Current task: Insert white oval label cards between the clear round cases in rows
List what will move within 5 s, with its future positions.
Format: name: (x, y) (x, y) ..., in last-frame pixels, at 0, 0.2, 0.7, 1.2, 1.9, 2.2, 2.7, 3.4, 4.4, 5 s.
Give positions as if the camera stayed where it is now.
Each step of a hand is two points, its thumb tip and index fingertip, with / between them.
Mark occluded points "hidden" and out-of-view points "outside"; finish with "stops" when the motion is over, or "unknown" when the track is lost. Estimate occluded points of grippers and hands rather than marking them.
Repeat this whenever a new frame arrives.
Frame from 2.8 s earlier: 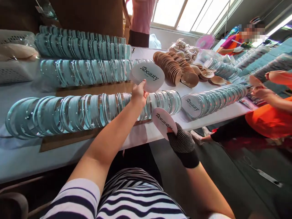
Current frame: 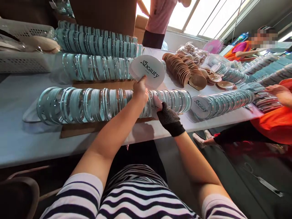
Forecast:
stack of white oval label cards: (147, 72) (148, 73) (147, 73) (151, 70) (130, 65) (129, 69) (128, 71) (128, 69) (132, 69) (115, 59)
white oval label card: hidden hidden hidden hidden (163, 119) (149, 117) (146, 106) (145, 101) hidden hidden
white oval label card: hidden hidden hidden hidden hidden hidden hidden hidden (139, 70) (147, 120)
left hand: (146, 75)/(142, 70) (146, 76)/(142, 71) (145, 76)/(139, 72) (149, 75)/(147, 71) (127, 68)/(124, 65) (125, 70)/(123, 68) (124, 69)/(123, 68) (125, 70)/(123, 68) (133, 77)/(133, 76) (112, 64)/(110, 58)

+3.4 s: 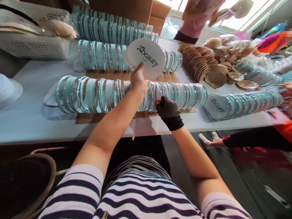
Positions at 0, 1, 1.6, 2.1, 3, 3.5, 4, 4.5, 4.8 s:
stack of white oval label cards: (145, 59) (153, 57) (133, 45) (133, 56) (132, 55) (135, 52) (124, 54) (109, 52) (110, 53)
white oval label card: hidden (161, 58) (161, 114) (146, 98) hidden hidden hidden hidden hidden
left hand: (141, 59)/(139, 57) (153, 66)/(152, 65) (131, 51)/(128, 45) (130, 55)/(128, 52) (128, 56)/(125, 53) (133, 55)/(132, 54) (121, 57)/(121, 53) (104, 52)/(103, 48) (104, 52)/(102, 48)
right hand: (159, 103)/(158, 104) (167, 78)/(186, 54) (170, 121)/(175, 111) (146, 101)/(149, 96) (145, 108)/(143, 106) (160, 67)/(166, 51) unknown

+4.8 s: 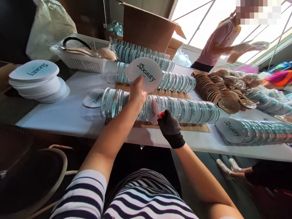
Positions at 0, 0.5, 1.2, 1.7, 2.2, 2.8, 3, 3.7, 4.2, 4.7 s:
stack of white oval label cards: (145, 74) (143, 74) (152, 75) (151, 75) (140, 74) (130, 72) (130, 72) (130, 74) (130, 74) (140, 76)
white oval label card: hidden hidden (159, 76) (164, 75) (146, 119) (142, 108) (142, 109) (141, 108) hidden hidden
left hand: (142, 74)/(139, 70) (137, 74)/(139, 71) (152, 79)/(150, 77) (148, 78)/(149, 76) unknown
right hand: (158, 115)/(159, 113) (153, 118)/(153, 119) (168, 92)/(176, 76) (170, 93)/(174, 81) (146, 123)/(149, 106) (147, 105)/(146, 102) (146, 105)/(145, 101) (143, 110)/(142, 111) (135, 106)/(139, 108) (165, 85)/(170, 72)

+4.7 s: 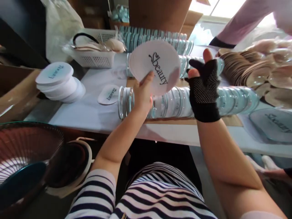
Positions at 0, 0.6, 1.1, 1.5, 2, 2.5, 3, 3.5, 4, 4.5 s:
stack of white oval label cards: (155, 67) (127, 56) (128, 65) (127, 64) (129, 64) (129, 64) (128, 62) (131, 63) (115, 67) (104, 71)
white oval label card: hidden (165, 112) (144, 102) (142, 102) (143, 102) (142, 101) (142, 102) hidden hidden hidden
left hand: (151, 71)/(150, 68) (121, 58)/(122, 52) (122, 62)/(124, 59) (123, 62)/(124, 60) (124, 64)/(119, 56) (124, 65)/(123, 58) (122, 64)/(119, 57) (128, 65)/(125, 59) (128, 73)/(125, 70) (113, 75)/(113, 71)
right hand: (188, 74)/(195, 55) (173, 116)/(175, 98) (143, 106)/(149, 90) (145, 104)/(143, 93) (144, 109)/(142, 94) (143, 111)/(141, 95) (145, 109)/(141, 97) (156, 84)/(156, 67) (140, 92)/(163, 59) (140, 89)/(141, 82)

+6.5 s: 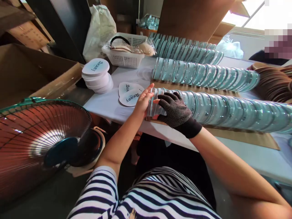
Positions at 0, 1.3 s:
left hand: (153, 93)/(154, 84) (158, 99)/(156, 88)
right hand: (156, 114)/(156, 102) (163, 114)/(166, 103)

